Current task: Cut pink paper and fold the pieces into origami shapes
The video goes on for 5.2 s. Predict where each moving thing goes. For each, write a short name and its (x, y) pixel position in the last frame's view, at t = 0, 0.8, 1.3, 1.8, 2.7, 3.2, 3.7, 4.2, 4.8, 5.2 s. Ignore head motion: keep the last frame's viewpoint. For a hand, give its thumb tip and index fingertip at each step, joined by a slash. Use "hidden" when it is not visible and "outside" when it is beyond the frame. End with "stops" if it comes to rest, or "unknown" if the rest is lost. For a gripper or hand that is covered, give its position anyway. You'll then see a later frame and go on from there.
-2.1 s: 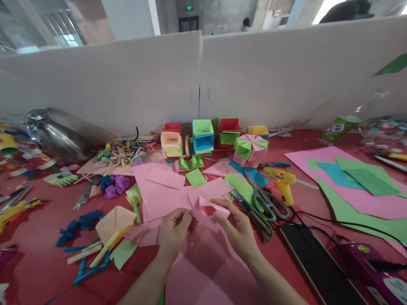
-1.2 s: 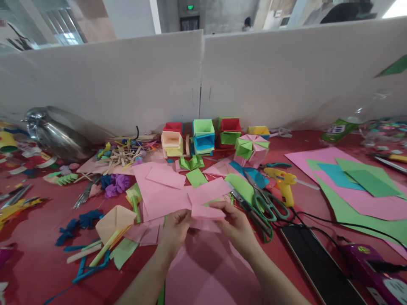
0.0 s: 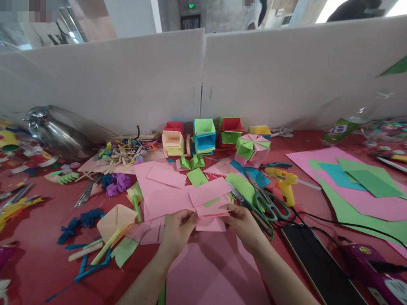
left hand: (200, 213)/(198, 225) (203, 217)/(199, 227) (200, 212)/(202, 221) (211, 228)/(207, 232) (209, 232)/(210, 235) (204, 226)/(208, 229) (204, 225)/(205, 228) (203, 220)/(196, 228) (202, 217)/(201, 222) (201, 215)/(200, 227)
right hand: (215, 211)/(215, 216) (214, 213)/(216, 217) (213, 218)/(213, 221) (220, 218)/(217, 219) (216, 219)/(216, 222) (204, 226)/(208, 220) (208, 225)/(212, 218) (211, 219)/(215, 217) (212, 219)/(215, 217) (211, 218)/(209, 207)

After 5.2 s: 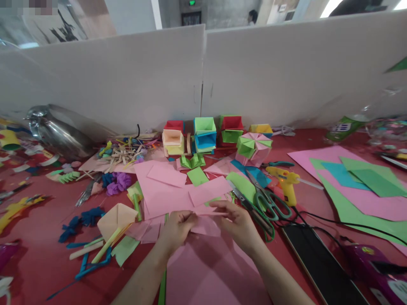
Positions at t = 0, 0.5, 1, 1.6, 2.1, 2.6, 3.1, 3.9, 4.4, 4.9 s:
left hand: (201, 214)/(201, 226) (201, 213)/(206, 217) (200, 212)/(206, 213) (200, 212)/(203, 203) (203, 217)/(204, 222) (202, 218)/(207, 219) (203, 219)/(206, 223) (200, 216)/(205, 221) (201, 216)/(201, 226) (195, 210)/(193, 222)
right hand: (211, 217)/(209, 206) (211, 214)/(208, 211) (208, 222)/(201, 217) (218, 220)/(202, 214) (214, 213)/(213, 216) (216, 215)/(213, 217) (216, 215)/(213, 215) (212, 215)/(213, 222) stops

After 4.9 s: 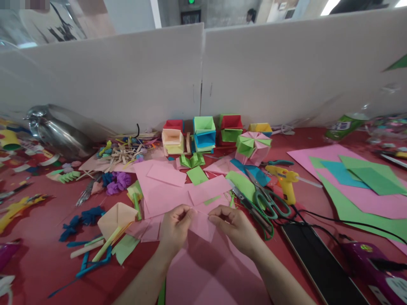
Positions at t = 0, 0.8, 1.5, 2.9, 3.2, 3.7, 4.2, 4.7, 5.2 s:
small folded pink paper: (202, 225) (202, 216) (203, 212) (201, 214) (200, 222) (203, 221) (205, 227) (194, 208) (205, 219)
left hand: (194, 209)/(192, 220) (195, 211)/(195, 214) (201, 212)/(195, 200) (194, 210)/(194, 215) (192, 213)/(195, 212) (190, 216)/(197, 208) (198, 219)/(190, 228) (196, 215)/(191, 218) (196, 222)/(197, 216)
right hand: (209, 215)/(210, 222) (209, 212)/(211, 218) (212, 213)/(208, 206) (205, 231)/(202, 202) (207, 230)/(198, 216) (206, 225)/(203, 219) (213, 212)/(214, 204) (202, 226)/(212, 195) unknown

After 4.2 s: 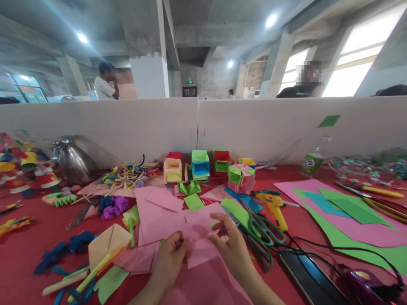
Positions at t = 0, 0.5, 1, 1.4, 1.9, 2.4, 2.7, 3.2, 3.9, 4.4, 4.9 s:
small folded pink paper: (201, 246) (191, 222) (201, 240) (191, 238) (195, 242) (197, 246) (196, 247) (197, 247) (199, 252) stops
left hand: (194, 236)/(186, 249) (193, 228)/(187, 234) (193, 241)/(193, 239) (186, 235)/(191, 242) (195, 238)/(196, 260) (195, 242)/(197, 262) (203, 249)/(201, 265) (199, 247)/(198, 263) (204, 248)/(199, 267) (205, 252)/(199, 263) (200, 264)/(191, 250)
right hand: (208, 228)/(209, 222) (199, 244)/(207, 213) unknown

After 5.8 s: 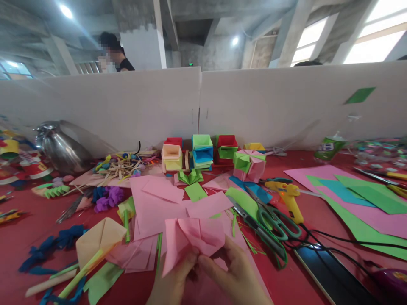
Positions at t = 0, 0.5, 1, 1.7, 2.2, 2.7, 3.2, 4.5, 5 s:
small folded pink paper: (193, 240) (198, 245) (191, 259) (191, 254) (193, 246) (192, 246) (192, 243) (195, 259) (202, 256)
left hand: (194, 246)/(199, 250) (180, 230)/(183, 210) (190, 232)/(189, 240) (181, 221)/(176, 224) (201, 249)/(208, 246) (199, 250)/(208, 245) (181, 227)/(177, 215) (190, 231)/(177, 251) (198, 243)/(188, 264)
right hand: (198, 254)/(197, 248) (213, 243)/(212, 244) (206, 245)/(204, 246) (207, 242)/(207, 253) (206, 247)/(198, 244) (204, 248)/(197, 248) (208, 238)/(209, 250) (213, 233)/(218, 248) (210, 235)/(209, 247)

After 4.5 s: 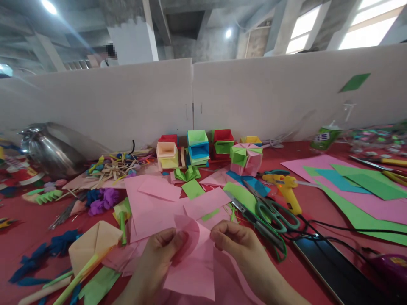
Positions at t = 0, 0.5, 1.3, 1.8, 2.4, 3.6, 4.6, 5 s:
small folded pink paper: (193, 258) (200, 254) (202, 250) (194, 253) (190, 257) (192, 270) (190, 262) (192, 262)
left hand: (187, 230)/(174, 251) (195, 242)/(186, 264) (194, 242)/(194, 249) (186, 236)/(188, 238) (178, 234)/(179, 237) (182, 236)/(186, 243) (178, 238)/(183, 243) (178, 237)/(183, 242)
right hand: (211, 231)/(216, 246) (207, 233)/(206, 245) (218, 226)/(214, 232) (208, 241)/(200, 226) (206, 244)/(198, 237) (207, 244)/(204, 242) (209, 240)/(206, 242) (209, 240)/(203, 239)

